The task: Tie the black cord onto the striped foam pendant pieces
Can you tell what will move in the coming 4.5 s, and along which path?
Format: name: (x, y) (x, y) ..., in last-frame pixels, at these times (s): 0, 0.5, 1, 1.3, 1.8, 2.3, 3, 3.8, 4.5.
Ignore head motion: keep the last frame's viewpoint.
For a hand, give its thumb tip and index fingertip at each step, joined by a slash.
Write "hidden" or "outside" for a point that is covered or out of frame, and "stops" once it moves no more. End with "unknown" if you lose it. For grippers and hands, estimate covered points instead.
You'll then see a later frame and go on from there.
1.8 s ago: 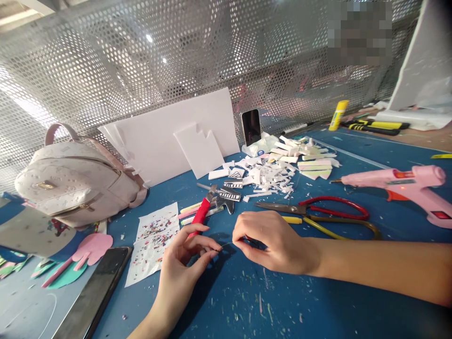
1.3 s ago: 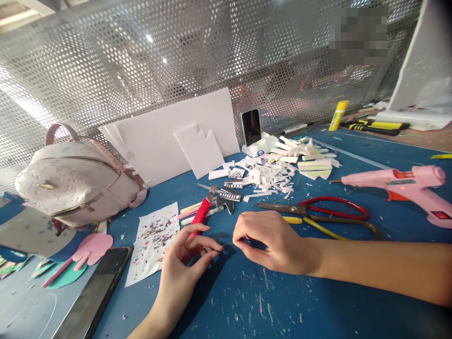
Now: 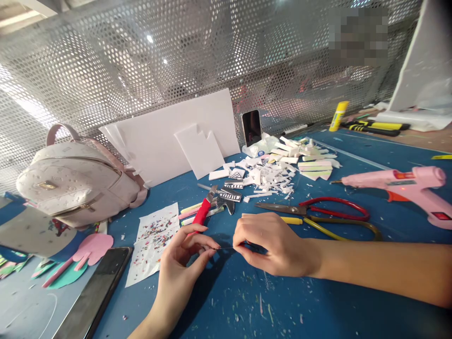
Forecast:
black cord: hidden hidden (254, 247) (254, 248) (254, 250) (251, 252) (249, 253) (245, 249) (256, 246)
left hand: (216, 244)/(207, 231) (216, 245)/(208, 232) (216, 246)/(213, 239) (215, 248)/(219, 250) (217, 249)/(220, 250) (220, 253)/(223, 255) (210, 248)/(212, 263) (225, 247)/(224, 261) (332, 306)/(358, 313)
right hand: (240, 244)/(242, 252) (240, 244)/(242, 252) (240, 244)/(242, 252) (240, 245)/(242, 252) (240, 248)/(242, 254) (238, 250)/(239, 255) (233, 260)/(234, 259) (234, 257)/(233, 256) (237, 220)/(239, 220)

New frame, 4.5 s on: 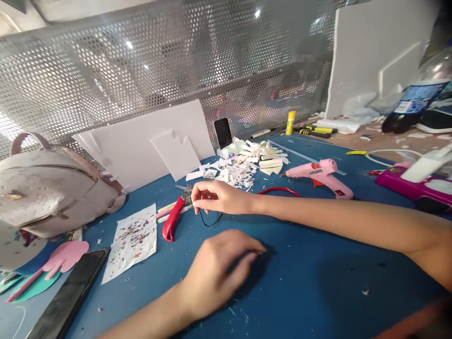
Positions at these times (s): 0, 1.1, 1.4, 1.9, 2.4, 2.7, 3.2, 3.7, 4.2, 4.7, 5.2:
black cord: (208, 224) (214, 220) (215, 219) (214, 217) (214, 217) (215, 217) (215, 216) (215, 215) (215, 218) (215, 215) (218, 200)
left hand: (251, 254)/(267, 255) (379, 263)/(386, 265) (387, 259)/(389, 267) (376, 255)/(378, 257) (361, 246)/(365, 251) (356, 244)/(361, 250) unknown
right hand: (195, 206)/(197, 206) (202, 202)/(203, 203) (203, 199)/(203, 200) (202, 197)/(202, 197) (202, 195)/(203, 196) (203, 195)/(203, 196) (202, 194)/(202, 194) (202, 192)/(203, 193) (203, 197)/(203, 197) (202, 194)/(203, 195) (203, 181)/(206, 181)

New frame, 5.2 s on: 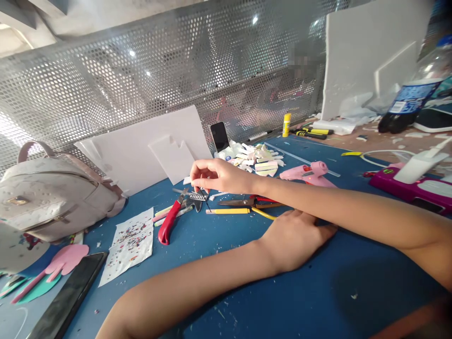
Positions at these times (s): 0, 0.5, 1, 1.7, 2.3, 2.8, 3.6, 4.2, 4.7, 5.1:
black cord: (208, 203) (208, 204) (206, 204) (206, 207) (206, 210) (205, 213) (201, 217) stops
left hand: (327, 233)/(338, 228) (324, 233)/(325, 238) (306, 255)/(309, 261) (316, 267)/(314, 267) (301, 255)/(300, 260) (216, 253)/(221, 261) (182, 255)/(185, 246) (176, 250)/(174, 243) stops
right hand: (194, 185)/(196, 185) (194, 187)/(195, 187) (193, 190)/(195, 189) (193, 192)/(196, 192) (193, 194)/(196, 194) (193, 197)/(195, 198) (193, 237)/(196, 237) (192, 257)/(199, 256) (192, 260)/(199, 259) (191, 260)/(198, 260)

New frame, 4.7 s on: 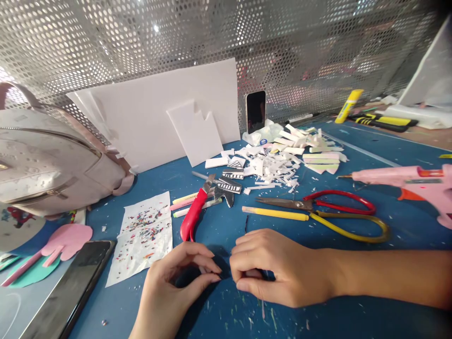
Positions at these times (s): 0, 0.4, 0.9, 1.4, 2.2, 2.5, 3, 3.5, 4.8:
left hand: (216, 271)/(212, 258) (216, 271)/(213, 259) (217, 276)/(217, 266) (216, 274)/(215, 264) (216, 273)/(215, 263) (218, 274)/(217, 264) (216, 275)/(216, 264) (216, 276)/(215, 263) (223, 284)/(220, 272)

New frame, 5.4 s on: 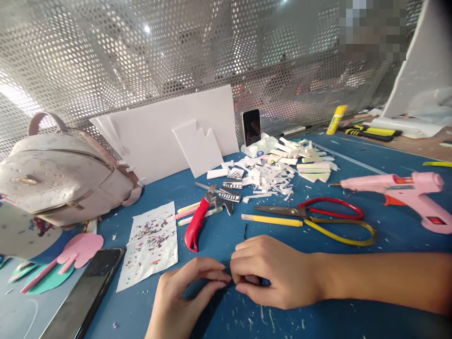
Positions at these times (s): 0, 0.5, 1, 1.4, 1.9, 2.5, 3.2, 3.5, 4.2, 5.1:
black cord: (246, 231) (246, 231) (246, 230) (254, 249) (254, 253) (253, 256) stops
left hand: (221, 281)/(224, 275) (221, 279)/(226, 283) (221, 276)/(226, 285) (220, 272)/(224, 281) (220, 270)/(220, 259) (220, 277)/(217, 251) (220, 276)/(213, 248) (220, 273)/(210, 245) (221, 273)/(212, 246) (220, 275)/(211, 251)
right hand: (240, 290)/(249, 291) (243, 287)/(250, 290) (237, 293)/(237, 283) (235, 259)/(236, 263) (241, 263)/(243, 266) (242, 265)/(243, 266) (241, 266)/(241, 267) (242, 263)/(243, 266) (241, 264)/(243, 268) (243, 270)/(245, 273)

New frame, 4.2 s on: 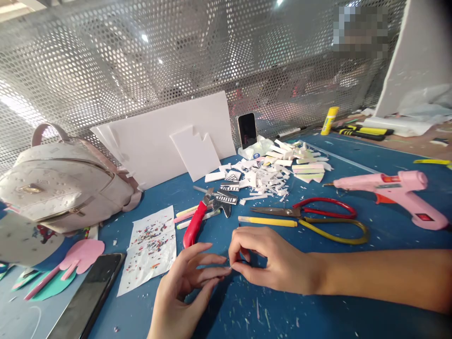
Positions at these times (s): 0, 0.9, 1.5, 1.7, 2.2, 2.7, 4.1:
black cord: (246, 256) (245, 259) (247, 267) (240, 228) (247, 259) (247, 257) (246, 236)
left hand: (217, 274)/(208, 248) (216, 276)/(207, 253) (223, 275)/(214, 251) (227, 281)/(212, 243) (230, 284)/(216, 248) (222, 278)/(216, 248) (228, 274)/(231, 272)
right hand: (236, 265)/(237, 268) (238, 270)/(239, 273) (233, 276)/(233, 277) (231, 278)/(226, 282) (241, 267)/(237, 270) (234, 268)/(230, 272) (229, 243)/(234, 248)

